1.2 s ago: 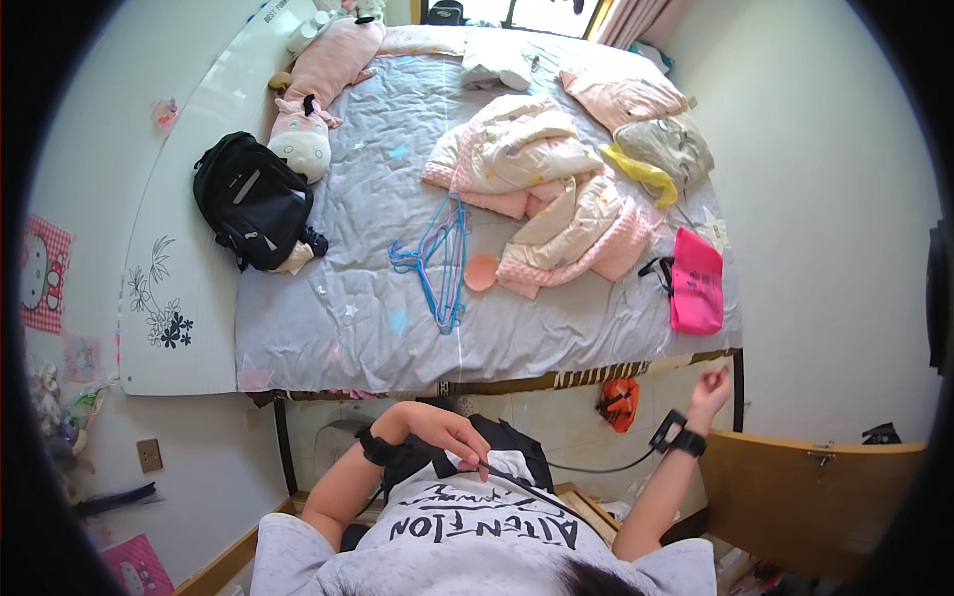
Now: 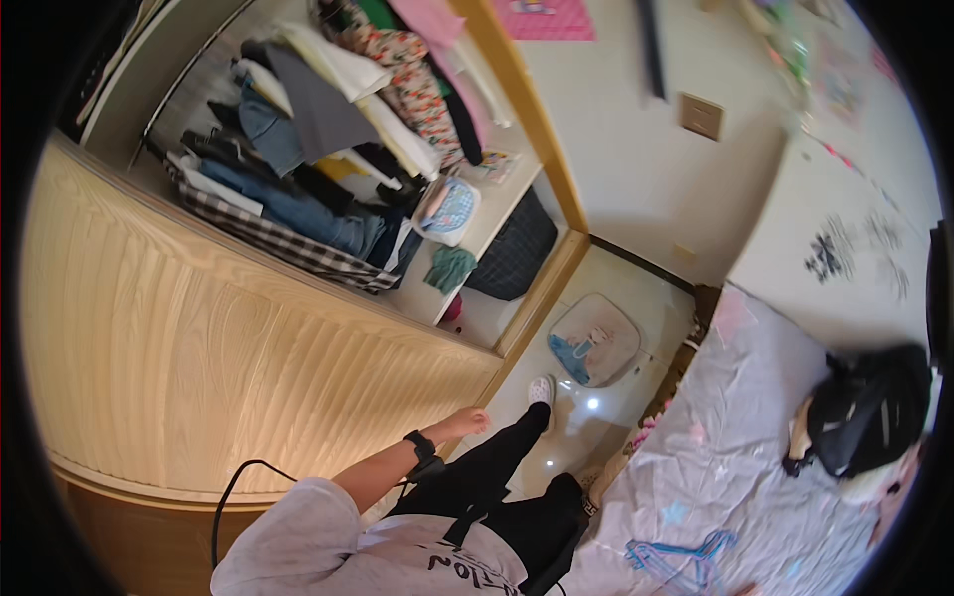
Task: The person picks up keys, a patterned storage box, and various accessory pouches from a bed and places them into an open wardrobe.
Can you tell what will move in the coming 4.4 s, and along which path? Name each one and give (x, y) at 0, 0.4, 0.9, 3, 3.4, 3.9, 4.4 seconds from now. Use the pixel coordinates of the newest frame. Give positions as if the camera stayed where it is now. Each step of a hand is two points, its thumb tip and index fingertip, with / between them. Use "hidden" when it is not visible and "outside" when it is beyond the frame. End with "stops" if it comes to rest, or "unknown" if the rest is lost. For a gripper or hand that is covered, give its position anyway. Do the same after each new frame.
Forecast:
round peach-pink case: hidden (575, 324) (458, 266) hidden hidden hidden hidden
left hand: (487, 416)/(489, 418) (476, 240)/(472, 230) (365, 141)/(358, 141) (515, 308)/(516, 316) (520, 362)/(522, 366) (509, 355)/(510, 362) (489, 378)/(488, 382)
right hand: (698, 562)/(713, 569) (637, 389)/(654, 373) (527, 329)/(528, 310) (402, 414)/(387, 415) (421, 459)/(384, 443) (373, 447)/(356, 434) (353, 434)/(337, 423)

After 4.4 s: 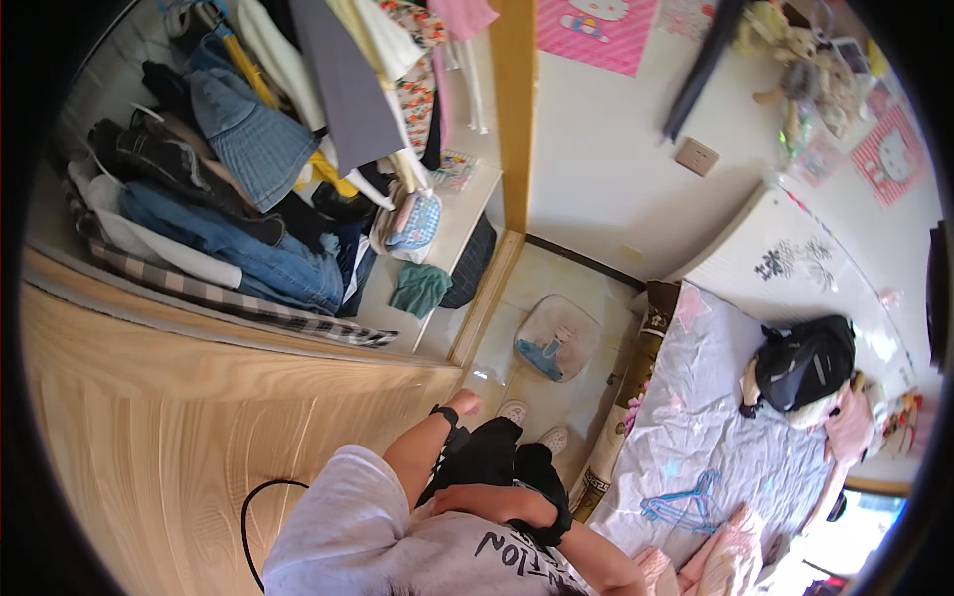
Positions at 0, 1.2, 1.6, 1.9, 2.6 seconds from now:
left hand: (480, 397)/(478, 401) (508, 414)/(506, 418) (556, 413)/(554, 418) (566, 424)/(563, 426) (597, 468)/(594, 466)
right hand: (461, 517)/(432, 512) (558, 574)/(552, 573) (571, 583)/(570, 577) (532, 592)/(534, 587) outside

